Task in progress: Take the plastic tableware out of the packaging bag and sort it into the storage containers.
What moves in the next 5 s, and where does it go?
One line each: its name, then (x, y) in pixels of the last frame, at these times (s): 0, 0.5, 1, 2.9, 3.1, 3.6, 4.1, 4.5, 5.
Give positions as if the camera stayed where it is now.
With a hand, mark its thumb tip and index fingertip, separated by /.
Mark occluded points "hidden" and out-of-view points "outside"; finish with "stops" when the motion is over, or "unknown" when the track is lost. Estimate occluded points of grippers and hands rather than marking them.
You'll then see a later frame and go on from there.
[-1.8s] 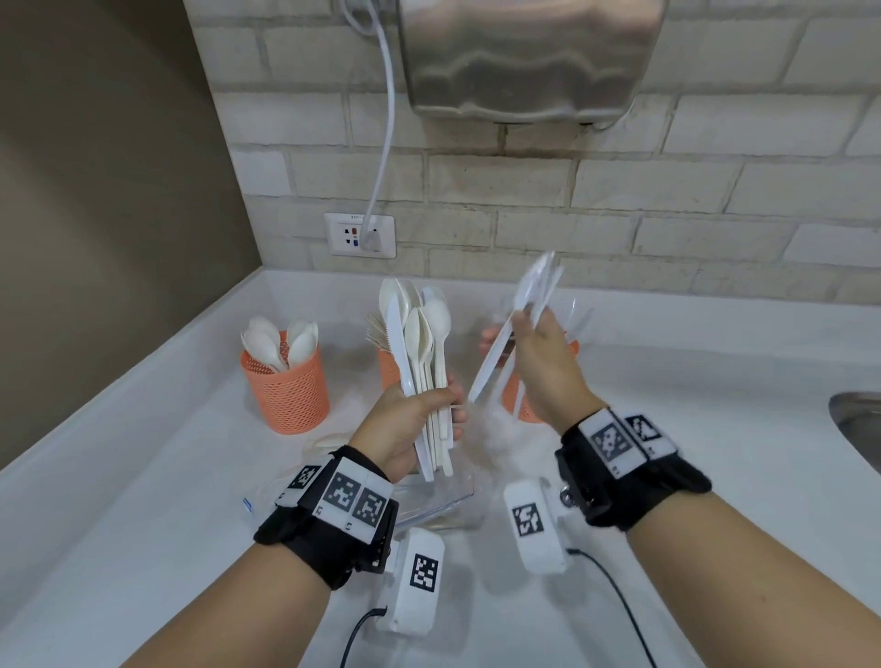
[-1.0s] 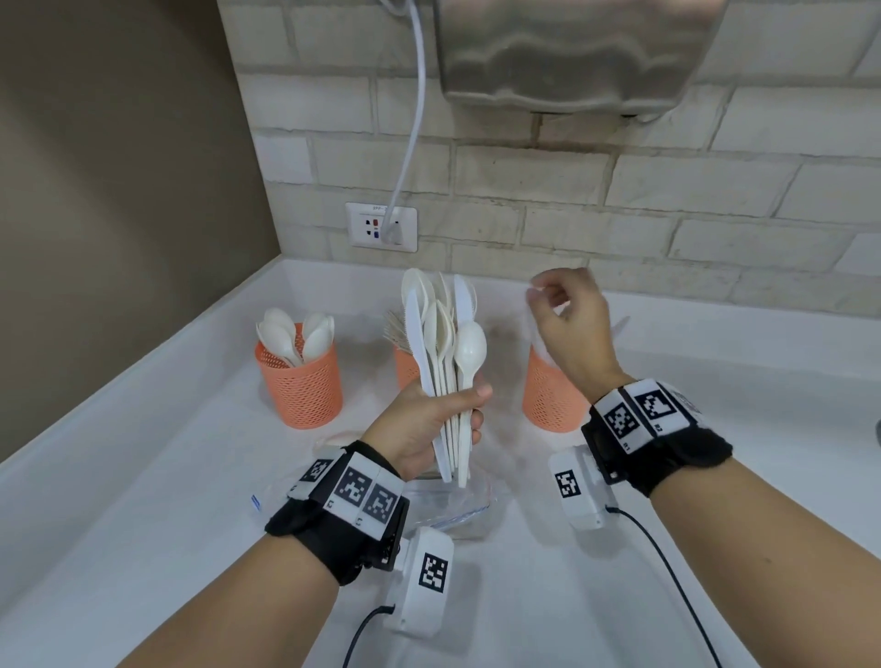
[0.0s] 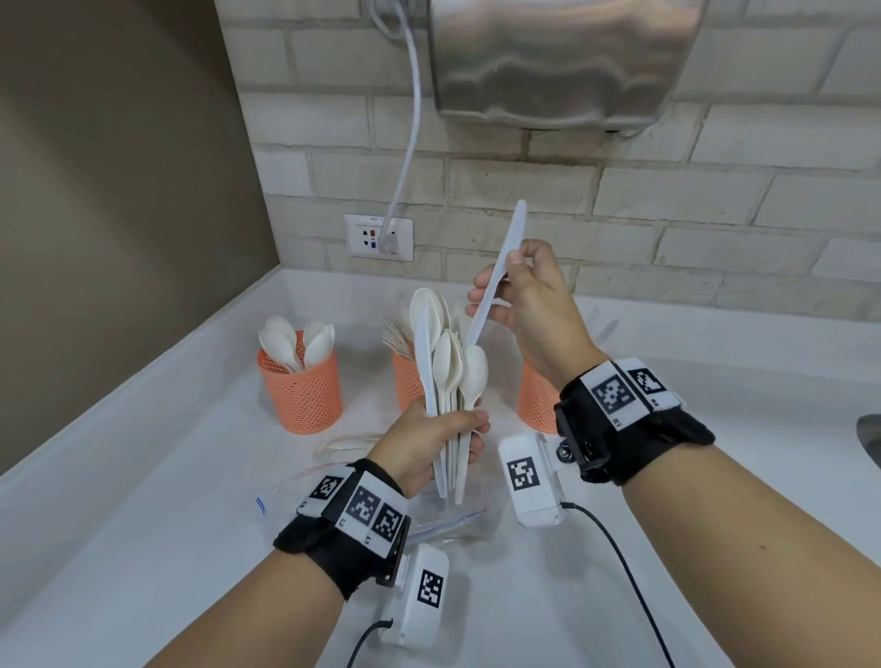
bundle of white plastic cutlery: (446, 386) (437, 383) (429, 371) (414, 369) (417, 373) (418, 371) (391, 372) (371, 373) (384, 370)
white plastic knives: (498, 271) (453, 308) (467, 312) (422, 313) (491, 270) (574, 281) hidden hidden hidden
white plastic spoon: hidden hidden hidden hidden hidden (472, 362) (447, 350) (436, 320) (409, 363)
left hand: (486, 416)/(483, 410) (471, 407)/(467, 403) (470, 421)/(457, 401) (454, 401)/(423, 368) (450, 403)/(422, 370) (444, 371)/(447, 382) (423, 371)/(433, 369) (403, 367)/(407, 371) (419, 368)/(426, 352)
right hand: (513, 251)/(503, 253) (426, 331)/(448, 337) (450, 314)/(447, 326) (414, 306)/(416, 317) (493, 230)/(485, 235) (558, 277)/(564, 268) (454, 355)/(441, 337) (464, 346)/(447, 342) (425, 381)/(409, 373)

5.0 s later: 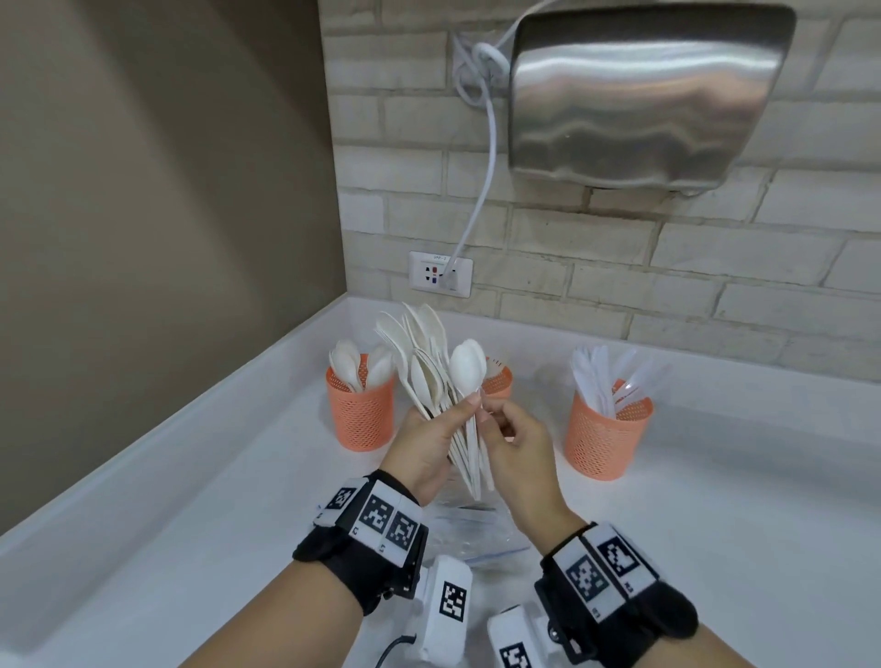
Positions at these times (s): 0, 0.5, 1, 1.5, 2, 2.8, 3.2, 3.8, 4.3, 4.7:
bundle of white plastic cutlery: (443, 397) (443, 392) (449, 411) (450, 413) (440, 411) (451, 420) (438, 417) (440, 405) (425, 413) (396, 418)
white plastic forks: hidden hidden hidden (499, 287) (497, 372) (505, 385) (518, 371) (464, 354) (520, 330) (414, 363)
left hand: (476, 398)/(483, 384) (480, 404)/(466, 373) (495, 450)/(494, 436) (483, 434)/(475, 410) (485, 424)/(458, 371) (477, 410)/(488, 379) (463, 395)/(470, 386) (477, 418)/(467, 391) (456, 419)/(454, 423) (438, 435)/(433, 414)
right hand: (481, 411)/(466, 402) (458, 363)/(454, 353) (462, 356)/(457, 372) (502, 271)/(490, 291) (450, 383)/(450, 351) (468, 387)/(470, 395) (494, 361)/(485, 370) (439, 366)/(455, 371) (515, 275)/(518, 284) (399, 389)/(417, 387)

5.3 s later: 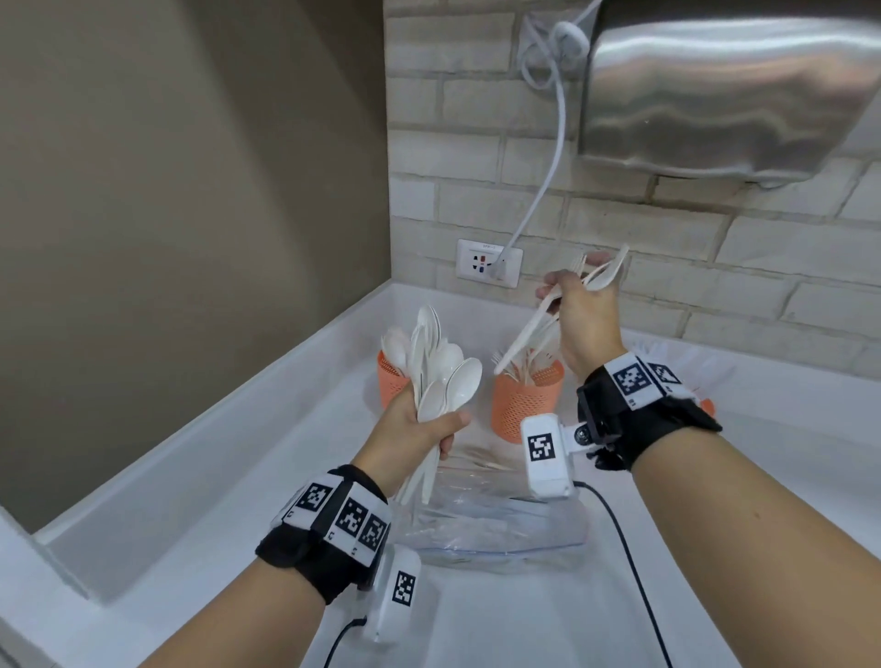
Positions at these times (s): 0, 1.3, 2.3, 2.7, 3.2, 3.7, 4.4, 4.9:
bundle of white plastic cutlery: (434, 397) (455, 396) (453, 394) (434, 386) (443, 373) (498, 308) (401, 339) (391, 355)
white plastic forks: (553, 300) hidden (518, 358) (518, 358) (518, 358) hidden hidden hidden
white plastic fork: hidden (459, 334) (539, 362) (540, 362) (540, 362) hidden hidden hidden
left hand: (466, 412)/(460, 393) (483, 405)/(480, 403) (478, 390)/(481, 393) (463, 366)/(472, 362) (454, 363)/(462, 370) (430, 361)/(382, 321) (432, 387)/(392, 328) (432, 391)/(396, 342)
right hand: (563, 280)/(580, 259) (455, 332)/(457, 336) (538, 370)/(551, 384) (441, 418)/(443, 382) (450, 379)/(430, 361) (470, 317)/(472, 330) (392, 314)/(412, 283) (374, 322)/(369, 279)

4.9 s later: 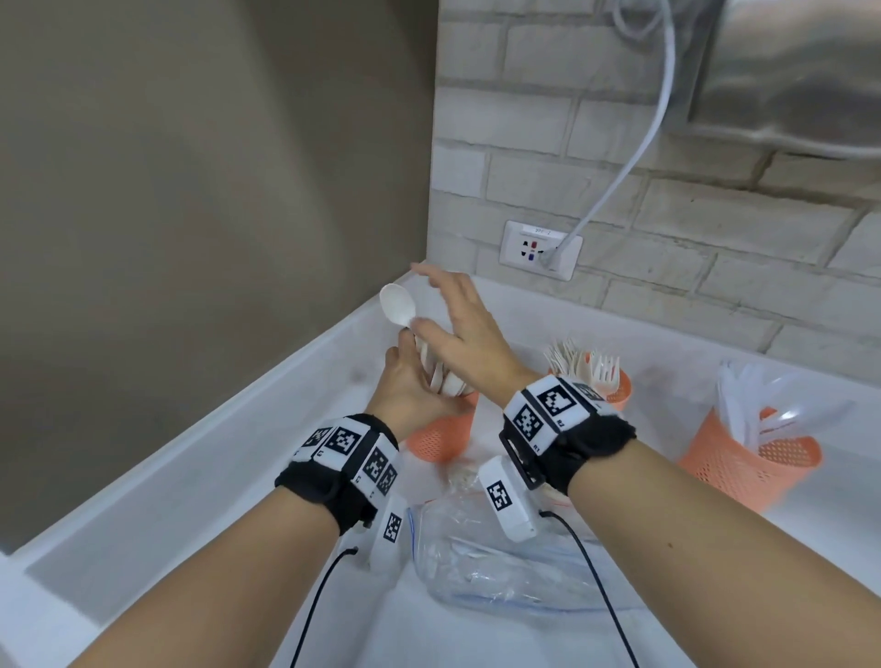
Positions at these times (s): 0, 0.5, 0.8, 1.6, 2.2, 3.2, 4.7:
clear zip bag: (509, 554) (509, 554) (509, 554) (527, 529) (514, 545) (505, 558) (559, 648)
bundle of white plastic cutlery: (429, 355) (434, 367) (447, 373) stops
bundle of white plastic cutlery: hidden hidden hidden hidden (509, 500) (497, 523) (635, 499)
left hand: (474, 401)/(433, 339) (472, 402)/(417, 322) (478, 402)/(433, 298) (472, 511)/(512, 421) (479, 471)/(477, 488) (442, 477)/(427, 490) (577, 541)/(587, 552)
right hand: (414, 318)/(411, 266) (446, 334)/(426, 313) (460, 320)/(453, 316) (560, 561)/(523, 475) (526, 544)/(535, 495) (515, 575)/(514, 524) (595, 489)/(583, 474)

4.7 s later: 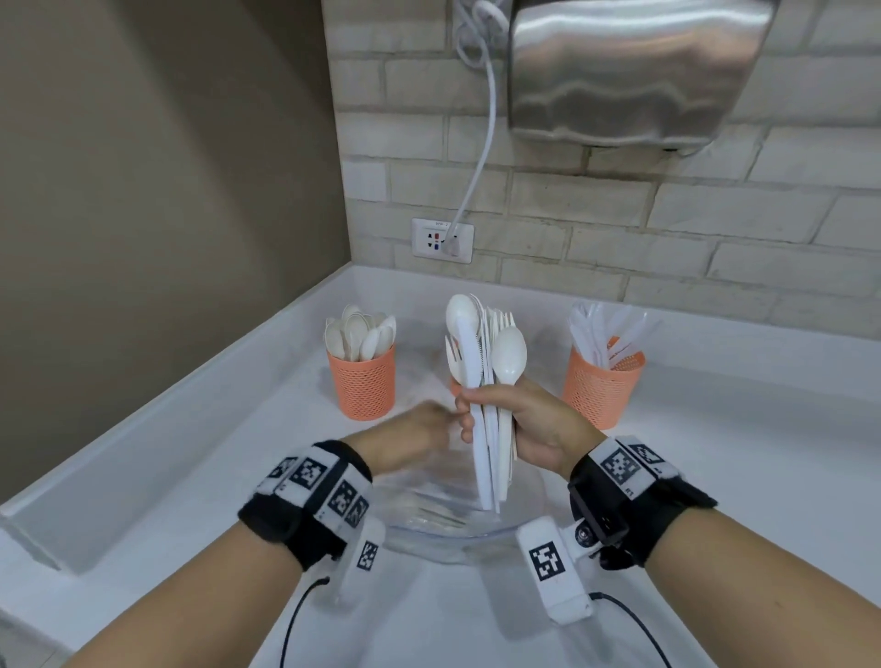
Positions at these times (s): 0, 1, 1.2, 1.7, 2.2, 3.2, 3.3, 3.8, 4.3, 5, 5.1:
clear zip bag: (447, 510) (486, 500) stops
bundle of white plastic cutlery: (486, 393) (466, 386) (442, 366) (438, 370) (456, 360) (457, 363) (461, 365) (485, 365) (510, 361) stops
white plastic knives: hidden hidden hidden hidden hidden (520, 385) (525, 381) (551, 366) (652, 236) (592, 337) hidden
left hand: (459, 437)/(469, 447) (492, 373)/(492, 378) (473, 354)/(477, 348) (469, 351)/(478, 349) (464, 339)/(488, 342) (482, 362)/(488, 349) (487, 367)/(491, 349) (503, 369)/(507, 354) (534, 352)/(540, 357) (528, 349)/(540, 348) (529, 353)/(540, 345)
right hand: (457, 390)/(451, 383) (476, 348)/(437, 424) (463, 366)/(468, 374) (481, 388)/(465, 376) (480, 374)/(472, 364) (512, 383)/(503, 389) (520, 378)/(516, 393) (561, 391)/(560, 393) (630, 264)/(627, 273) (584, 284)/(590, 270) (541, 316)/(533, 319)

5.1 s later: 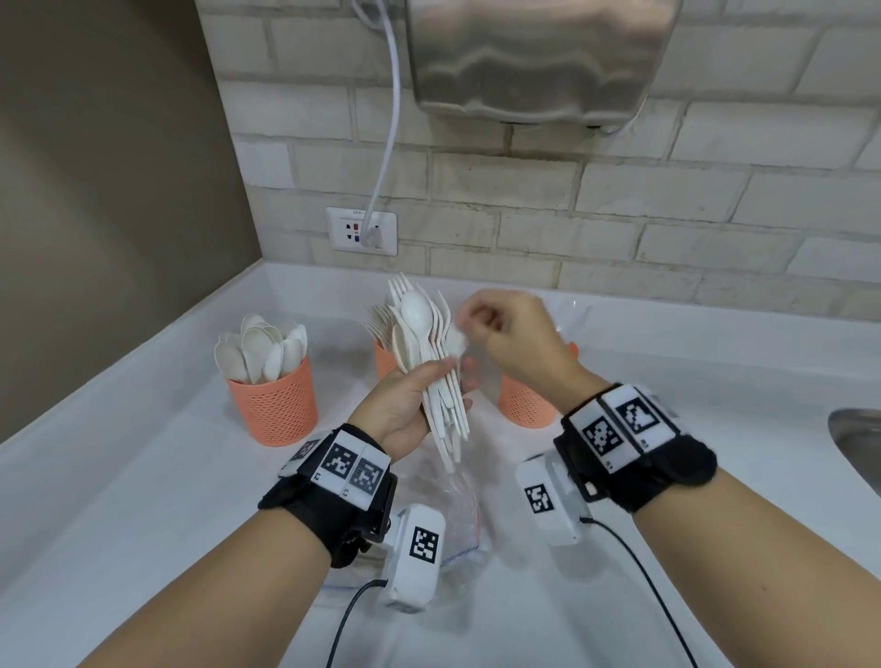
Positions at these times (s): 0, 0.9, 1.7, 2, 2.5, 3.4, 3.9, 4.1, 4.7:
bundle of white plastic cutlery: (431, 368) (415, 370) (369, 365) (363, 364) (333, 349) (369, 361) (375, 379) (378, 389) (374, 383)
white plastic forks: hidden hidden (419, 352) (404, 338) (451, 272) hidden hidden hidden hidden
white plastic fork: hidden hidden hidden hidden (288, 306) (345, 305) (363, 318) (402, 224) (404, 333)
left hand: (455, 360)/(467, 351) (435, 389)/(459, 357) (398, 348)/(411, 347) (398, 340)/(411, 342) (352, 332)/(362, 340) (398, 364)/(406, 354) (408, 388)/(405, 378) (408, 391)/(408, 379) (400, 361)/(396, 330)
right hand: (465, 319)/(455, 323) (415, 351)/(416, 367) (413, 349)/(385, 358) (398, 350)/(383, 350) (441, 286)/(426, 280) (369, 270)/(369, 267) (359, 288)/(361, 297) (423, 166)/(400, 174) (383, 332)/(381, 345)

